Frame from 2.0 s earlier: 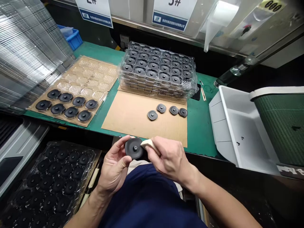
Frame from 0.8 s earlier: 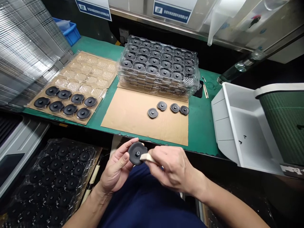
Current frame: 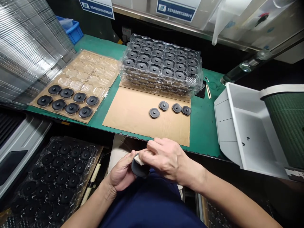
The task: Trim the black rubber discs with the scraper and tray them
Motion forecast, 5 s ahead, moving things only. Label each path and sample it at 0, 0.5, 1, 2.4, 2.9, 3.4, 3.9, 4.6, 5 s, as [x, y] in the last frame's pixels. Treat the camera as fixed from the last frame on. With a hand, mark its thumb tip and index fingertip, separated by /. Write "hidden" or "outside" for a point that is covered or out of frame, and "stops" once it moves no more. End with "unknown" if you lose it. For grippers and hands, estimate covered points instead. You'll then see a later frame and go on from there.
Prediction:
cream hand scraper: [140, 159] [146, 152] hidden [157, 133] [155, 133] [154, 130] [157, 129] [162, 134] [160, 149]
black rubber disc: [140, 167] [135, 149] [136, 150] [110, 143] [89, 88] [98, 90] stops
black rubber disc: [154, 113] [154, 113] [154, 113] [154, 113] [154, 113] [154, 113] [152, 122] [145, 144] [144, 147]
left hand: [137, 150]/[147, 153] [124, 145]/[132, 134] [144, 152]/[136, 131] [100, 150]/[102, 142] [86, 86]/[82, 85] [121, 95]/[120, 92] [156, 120]/[153, 118] [147, 154]/[141, 130] [144, 156]/[141, 132]
right hand: [149, 159]/[145, 159] [148, 152]/[149, 158] [147, 150]/[147, 161] [157, 132]/[159, 129] [156, 131]/[157, 129] [157, 128]/[156, 129] [158, 126]/[156, 130] [165, 140]/[161, 130] [162, 153]/[159, 159]

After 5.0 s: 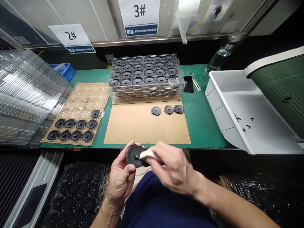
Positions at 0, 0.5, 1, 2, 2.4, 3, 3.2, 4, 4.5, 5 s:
cream hand scraper: [149, 155] [148, 160] [148, 156] [142, 159] [145, 159] [148, 155] [142, 156] [144, 150] [142, 153] [138, 153]
black rubber disc: [136, 156] [138, 163] [137, 165] [144, 169] [148, 168] [137, 158] [143, 164] [133, 150] [134, 152] [139, 161]
left hand: [134, 165]/[132, 143] [126, 156]/[137, 149] [128, 154]/[141, 151] [136, 153]/[148, 158] [143, 153]/[153, 163] [128, 150]/[139, 146] [136, 149]/[147, 154] [126, 147]/[131, 141] [125, 149]/[130, 140] [131, 149]/[142, 150]
right hand: [150, 158]/[150, 164] [150, 164]/[152, 167] [150, 161]/[152, 165] [150, 160]/[149, 161] [147, 165]/[145, 161] [152, 155]/[153, 157] [147, 158]/[148, 157] [145, 153]/[149, 156] [147, 154]/[151, 158] [141, 157]/[142, 156]

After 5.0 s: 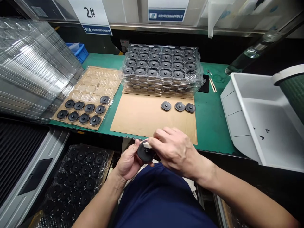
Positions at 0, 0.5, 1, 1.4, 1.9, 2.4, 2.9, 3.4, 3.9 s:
cream hand scraper: [148, 144] [149, 142] [143, 139] [149, 140] [149, 151] [152, 151] [152, 147] [159, 141] [154, 157]
black rubber disc: [146, 152] [138, 143] [140, 146] [138, 142] [139, 148] [141, 148] [145, 155] [139, 144] [145, 145]
left hand: [140, 139]/[150, 142] [130, 142]/[134, 132] [133, 142]/[139, 134] [136, 148]/[130, 130] [130, 145]/[137, 134] [134, 143]/[141, 136] [138, 145]/[147, 142] [131, 142]/[136, 132] [149, 147]/[144, 133]
right hand: [151, 149]/[152, 148] [151, 146]/[156, 151] [147, 146]/[150, 147] [150, 144]/[157, 150] [154, 150]/[160, 155] [157, 152]/[162, 156] [156, 150]/[159, 153] [159, 141]/[153, 140] [150, 147]/[158, 157]

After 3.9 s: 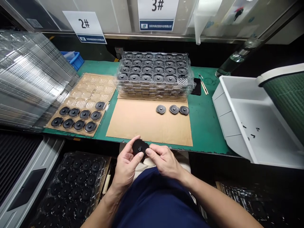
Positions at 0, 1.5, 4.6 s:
cream hand scraper: [149, 161] [168, 129] [165, 133]
black rubber disc: [140, 149] [139, 99] [184, 76]
left hand: [144, 151]/[139, 137] [134, 99]/[136, 91] unknown
right hand: [145, 151]/[153, 161] [170, 130]/[166, 128] [168, 131]/[166, 131]

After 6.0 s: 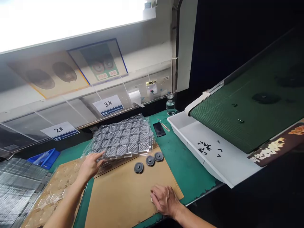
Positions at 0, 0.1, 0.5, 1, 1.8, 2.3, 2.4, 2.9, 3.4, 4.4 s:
cream hand scraper: [152, 198] [152, 198] [151, 198] [151, 198] [152, 198] [152, 226] outside outside outside outside
black rubber disc: [139, 168] [139, 168] [139, 168] [139, 168] [138, 169] [140, 214] [141, 221] outside outside outside
left hand: [104, 158]/[105, 153] [105, 156]/[107, 151] [112, 152]/[112, 148] [111, 154]/[114, 149] [142, 172]/[141, 164] [141, 210]/[145, 208] outside/[141, 212] outside outside outside
right hand: [153, 194]/[153, 196] [153, 194]/[153, 196] [153, 194]/[153, 195] [153, 194]/[153, 196] [153, 193]/[152, 196] [144, 217]/[147, 223] [142, 222]/outside outside outside outside

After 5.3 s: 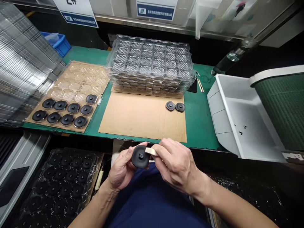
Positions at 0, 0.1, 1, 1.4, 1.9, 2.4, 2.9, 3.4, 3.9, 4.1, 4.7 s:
cream hand scraper: [151, 151] [146, 155] [148, 151] [146, 149] [144, 149] [143, 150] [141, 150] [144, 149] [147, 150] [149, 146] [134, 159]
black rubber disc: [141, 156] [143, 161] [144, 159] [135, 147] [134, 145] [140, 156] [138, 145] [134, 147] [136, 147] [138, 150] [137, 166]
left hand: [135, 146]/[146, 147] [139, 148]/[149, 155] [140, 147]/[149, 153] [128, 143]/[135, 135] [126, 149]/[130, 134] [133, 145]/[144, 147] [136, 155]/[131, 134] [132, 156]/[127, 135] [131, 154]/[130, 135] [132, 153]/[134, 137] [132, 154]/[140, 156]
right hand: [155, 154]/[153, 155] [152, 159]/[149, 158] [152, 154]/[152, 153] [150, 150]/[153, 154] [146, 151]/[149, 156] [146, 155]/[149, 154] [144, 152]/[147, 157] [147, 154]/[151, 159] [151, 153]/[156, 159] [152, 149]/[156, 154] [142, 160]/[140, 158]

